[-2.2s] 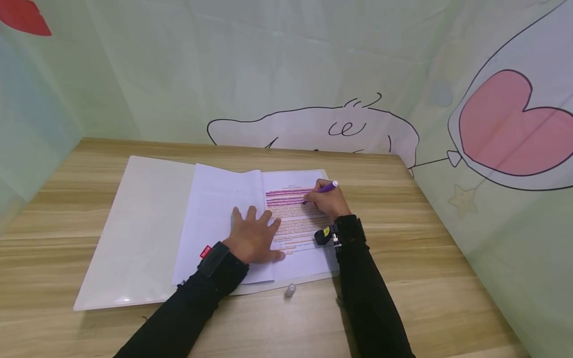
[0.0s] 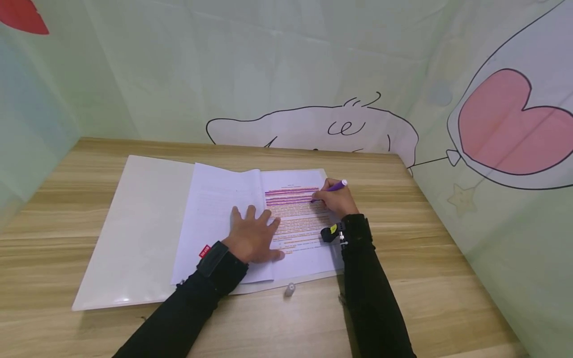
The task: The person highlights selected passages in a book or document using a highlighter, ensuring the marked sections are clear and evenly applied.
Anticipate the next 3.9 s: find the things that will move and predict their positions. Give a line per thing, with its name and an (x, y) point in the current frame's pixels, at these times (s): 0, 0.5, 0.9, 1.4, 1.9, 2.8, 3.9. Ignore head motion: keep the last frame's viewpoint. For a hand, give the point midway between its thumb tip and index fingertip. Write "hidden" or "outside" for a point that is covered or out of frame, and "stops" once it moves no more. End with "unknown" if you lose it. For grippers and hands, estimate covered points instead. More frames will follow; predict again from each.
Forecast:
purple highlighter pen: (330, 190) (332, 190) (333, 189) (336, 189) (339, 189) (342, 189) (300, 192)
right hand: (307, 196) (309, 195) (310, 195) (313, 196) (315, 195) (318, 194) (278, 195)

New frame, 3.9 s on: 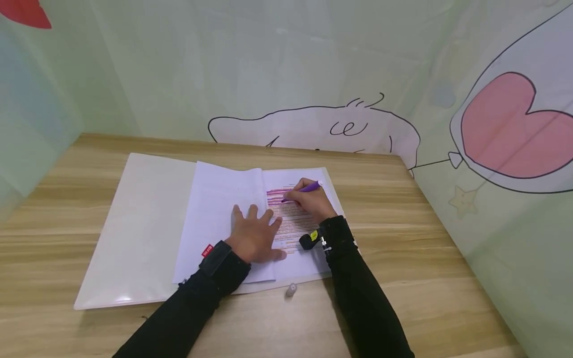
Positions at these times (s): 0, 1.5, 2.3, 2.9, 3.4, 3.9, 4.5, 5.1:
right hand: (280, 194) (269, 201) (271, 202) (274, 201) (277, 200) (281, 200) (285, 200) (289, 200)

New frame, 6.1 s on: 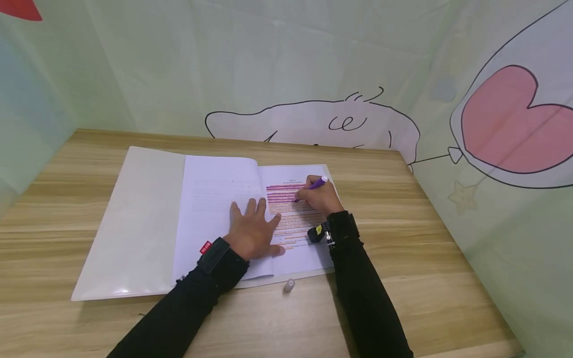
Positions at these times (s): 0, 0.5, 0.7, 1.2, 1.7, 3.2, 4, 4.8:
purple highlighter pen: (312, 188) (316, 188) (317, 187) (321, 187) (322, 186) (330, 186) (334, 187) (339, 187)
right hand: (291, 195) (294, 195) (295, 195) (298, 195) (301, 194) (308, 194) (312, 193) (316, 193)

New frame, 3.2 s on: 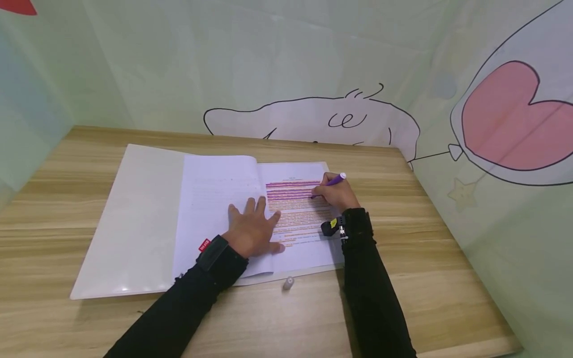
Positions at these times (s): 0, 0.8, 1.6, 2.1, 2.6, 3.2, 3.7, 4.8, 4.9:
purple highlighter pen: (329, 184) (334, 184) (339, 184) (341, 184) (345, 184) (344, 176) (293, 187) (289, 190) (289, 190)
right hand: (307, 191) (311, 191) (315, 191) (318, 191) (322, 190) (316, 180) (270, 192) (265, 197) (266, 197)

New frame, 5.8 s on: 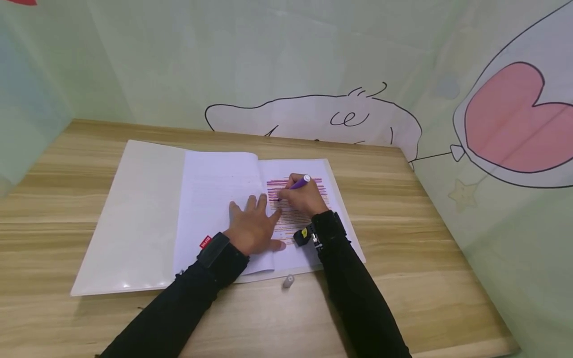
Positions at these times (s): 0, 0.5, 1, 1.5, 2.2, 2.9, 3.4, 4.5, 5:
purple highlighter pen: (295, 187) (297, 186) (301, 185) (303, 185) (306, 185) (311, 184) (315, 184) (324, 183) (326, 183)
right hand: (272, 194) (276, 194) (281, 193) (283, 193) (287, 192) (291, 192) (294, 192) (302, 191) (305, 191)

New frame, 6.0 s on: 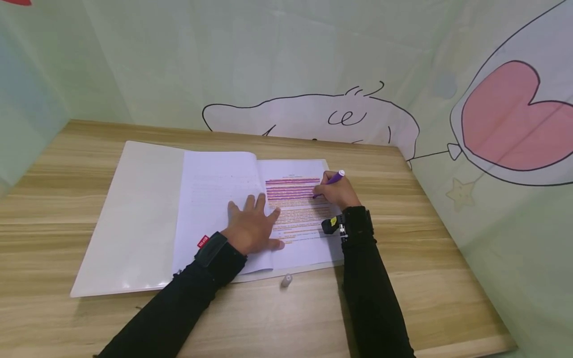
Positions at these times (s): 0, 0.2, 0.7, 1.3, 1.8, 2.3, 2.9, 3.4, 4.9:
purple highlighter pen: (329, 182) (332, 182) (334, 182) (338, 183) (340, 183) (346, 180) (290, 187) (286, 188) (294, 187)
right hand: (309, 191) (310, 191) (313, 191) (316, 190) (319, 191) (319, 185) (266, 194) (263, 197) (272, 196)

